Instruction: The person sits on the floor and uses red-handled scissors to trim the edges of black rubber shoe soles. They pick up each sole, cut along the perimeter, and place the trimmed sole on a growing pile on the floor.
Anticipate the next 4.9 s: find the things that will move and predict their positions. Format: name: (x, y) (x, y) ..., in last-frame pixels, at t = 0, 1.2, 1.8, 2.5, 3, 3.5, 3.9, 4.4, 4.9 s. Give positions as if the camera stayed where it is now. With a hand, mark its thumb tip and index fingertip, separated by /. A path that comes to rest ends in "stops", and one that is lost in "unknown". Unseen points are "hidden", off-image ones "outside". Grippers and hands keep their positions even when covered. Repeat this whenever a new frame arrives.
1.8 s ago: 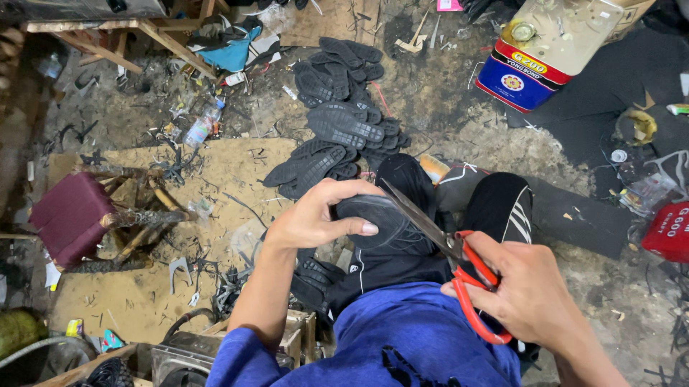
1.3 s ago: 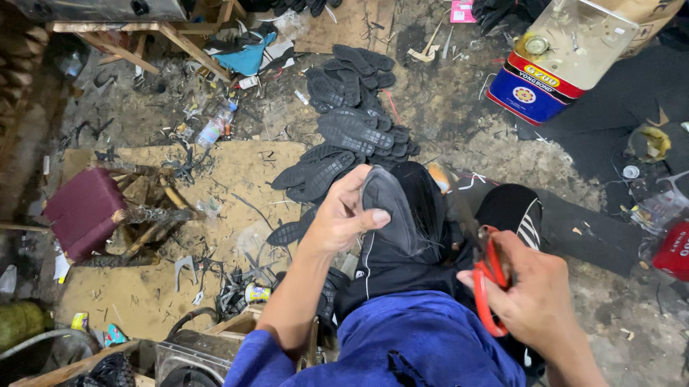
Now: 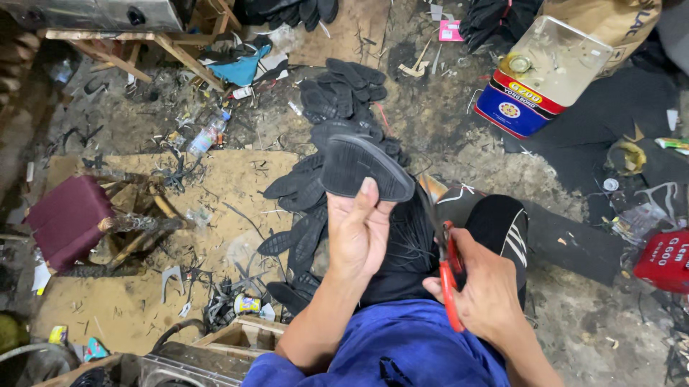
red-handled scissors: (445, 249) (437, 252) (441, 256) (442, 254) (469, 232) (503, 193) (471, 263) (480, 255) (497, 245)
black rubber shoe sole: (366, 170) (355, 171) (353, 172) (360, 180) (415, 227) (425, 226) (404, 225) (404, 218) (414, 204)
left hand: (370, 186)/(354, 155) (372, 195)/(354, 166) (368, 199)/(349, 161) (376, 210)/(361, 172) (404, 230)/(416, 210) (429, 210)/(430, 203) (402, 189)/(409, 181) (401, 186)/(406, 174) (354, 157)/(394, 157)
right hand: (423, 283)/(450, 242) (413, 289)/(446, 252) (417, 293)/(447, 245) (417, 284)/(450, 257) (444, 244)/(457, 217) (458, 223)/(476, 206) (448, 281)/(476, 259) (456, 268)/(472, 253) (451, 282)/(469, 261)

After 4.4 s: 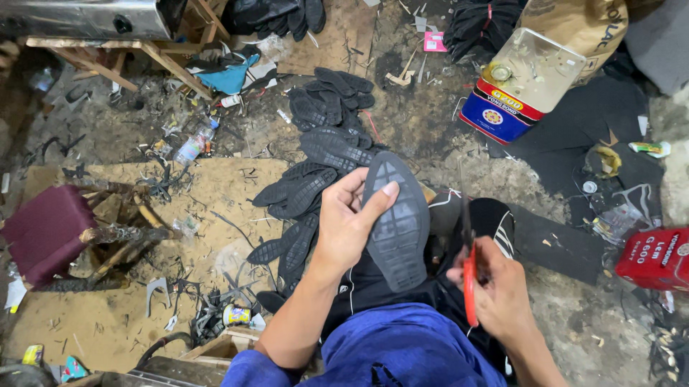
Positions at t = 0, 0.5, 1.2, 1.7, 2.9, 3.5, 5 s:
red-handled scissors: (469, 256) (485, 246) (500, 231) (460, 250) (447, 252) (442, 249) (505, 250)
black rubber shoe sole: (395, 220) (404, 207) (412, 204) (405, 206) (388, 208) (387, 213) (394, 175)
left hand: (392, 189)/(396, 177) (345, 161)/(385, 161) (376, 182)/(408, 150) (404, 200)/(398, 171) (391, 208)/(386, 183) (390, 217)/(387, 185) (347, 175)/(398, 156)
right hand: (447, 270)/(462, 254) (442, 284)/(459, 263) (467, 265)/(472, 248) (444, 265)/(434, 244) (424, 291)/(457, 247) (410, 288)/(448, 240) (469, 258)/(470, 262)

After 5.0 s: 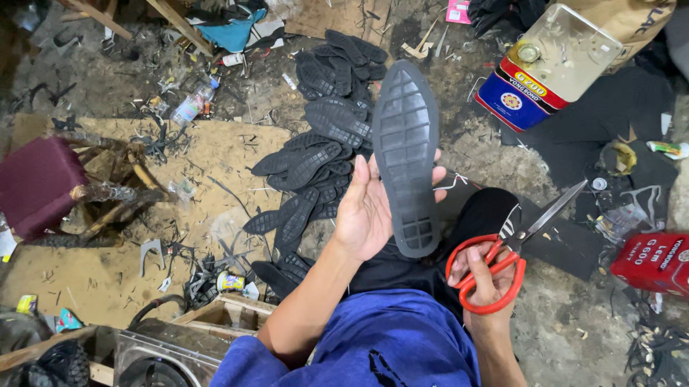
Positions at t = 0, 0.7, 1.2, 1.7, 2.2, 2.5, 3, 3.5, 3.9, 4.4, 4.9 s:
red-handled scissors: (511, 245) (518, 242) (434, 249) (499, 231) (491, 230) (486, 248) (482, 269) (460, 233) (402, 227) (453, 239) (475, 240)
black rubber shoe sole: (407, 159) (382, 140) (350, 133) (288, 172) (285, 264) stops
black rubber shoe sole: (295, 218) (295, 218) (295, 218) (295, 218) (295, 218) (295, 218) (300, 208) (310, 242) (296, 230) (350, 163) (375, 161)
left hand: (357, 155)/(413, 138) (332, 133)/(380, 113) (344, 148)/(327, 116) (271, 171)/(283, 155) (298, 268)/(292, 260) (318, 224)/(314, 218) (297, 187)/(296, 196) (317, 226)/(273, 240) (298, 220)/(298, 221) (357, 165)/(352, 147) (376, 163)/(366, 134)
right hand: (473, 250)/(474, 254) (478, 251)/(482, 253) (420, 270)/(445, 241) (488, 238)/(482, 238) (488, 240)/(475, 244) (483, 253)/(469, 262) (463, 259)/(450, 270) (441, 235)/(433, 242) (388, 246)/(392, 222) (430, 247)/(440, 231) (453, 254)/(463, 253)

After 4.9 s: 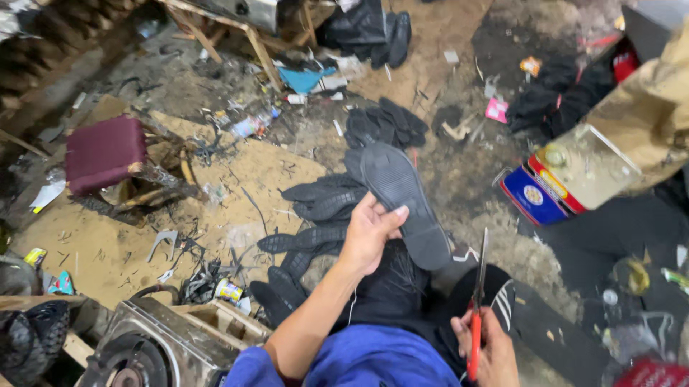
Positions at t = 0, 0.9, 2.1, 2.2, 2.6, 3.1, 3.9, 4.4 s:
red-handled scissors: (477, 312) (456, 326) (453, 312) (453, 310) (467, 328) (458, 309) stops
black rubber shoe sole: (405, 206) (408, 201) (417, 231) (417, 230) (421, 244) (418, 236) (420, 241) (417, 242)
left hand: (404, 210)/(400, 184) (418, 233)/(408, 192) (422, 259)/(417, 217) (422, 258)/(416, 218) (407, 226)/(402, 193) (409, 237)/(402, 197) (407, 241)/(405, 204) (405, 237)/(406, 204)
right hand: (453, 321)/(463, 322) (429, 348)/(464, 324) (443, 324)/(465, 303) (446, 327)/(461, 311) (438, 344)/(447, 308) (428, 332)/(474, 297) (426, 340)/(468, 309) (427, 331)/(466, 316)

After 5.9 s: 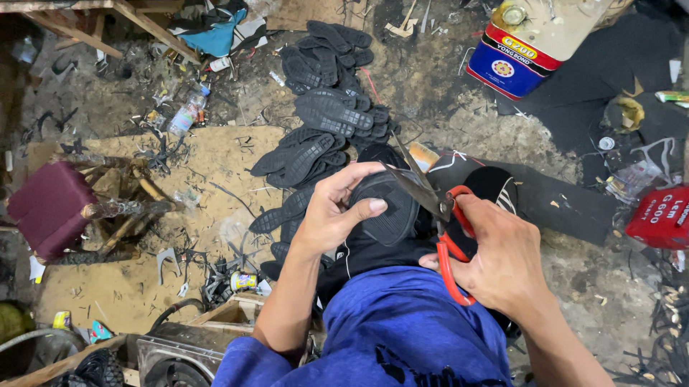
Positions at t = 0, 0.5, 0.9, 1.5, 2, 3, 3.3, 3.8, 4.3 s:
red-handled scissors: (444, 217) (455, 228) (463, 240) (449, 247) (447, 244) (443, 244) (437, 242) (444, 243) (442, 252)
black rubber shoe sole: (384, 206) (371, 203) (369, 204) (387, 192) (355, 154) (355, 161) (356, 155) (366, 163) (360, 168)
left hand: (382, 206)/(386, 173) (367, 205)/(380, 166) (361, 210)/(377, 169) (378, 200)/(401, 198) (371, 177)/(359, 153) (363, 184)/(343, 147) (371, 191)/(352, 149) (380, 203)/(365, 155) (375, 197)/(350, 142)
right hand: (422, 263)/(458, 215) (436, 277)/(467, 216) (456, 282)/(487, 251) (446, 261)/(460, 271) (435, 275)/(453, 241) (431, 284)/(453, 247) (416, 275)/(441, 235) (428, 275)/(460, 260) (435, 273)/(458, 267)

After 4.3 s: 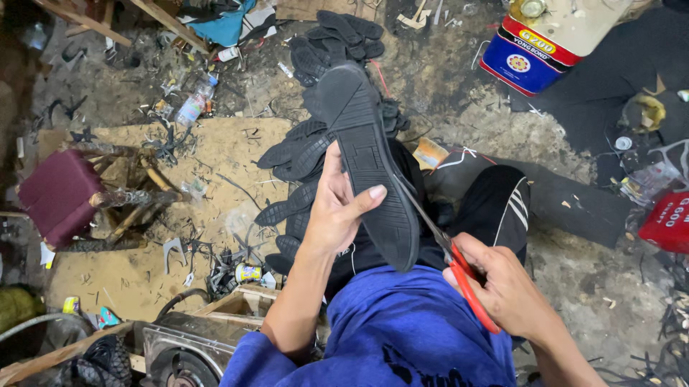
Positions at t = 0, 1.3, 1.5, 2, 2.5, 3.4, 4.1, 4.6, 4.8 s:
red-handled scissors: (450, 252) (443, 232) (467, 214) (452, 251) (452, 231) (483, 215) (442, 216) stops
black rubber shoe sole: (368, 163) (392, 223) (395, 225) (379, 182) (401, 202) (350, 147) (346, 147) (350, 147) (349, 141)
left hand: (383, 194)/(359, 137) (399, 209)/(385, 151) (404, 207)/(387, 149) (365, 171)/(364, 145) (386, 212)/(387, 184) (312, 130)/(289, 103) (378, 170)/(362, 136) (381, 178)/(362, 144) (376, 176)/(356, 136)
right hand: (442, 273)/(466, 267) (433, 250)/(448, 231) (456, 231)/(443, 226) (443, 280)/(448, 263) (433, 268)/(458, 217) (465, 232)/(482, 226) (421, 252)/(455, 202) (413, 250)/(454, 197) (413, 257)/(448, 208)

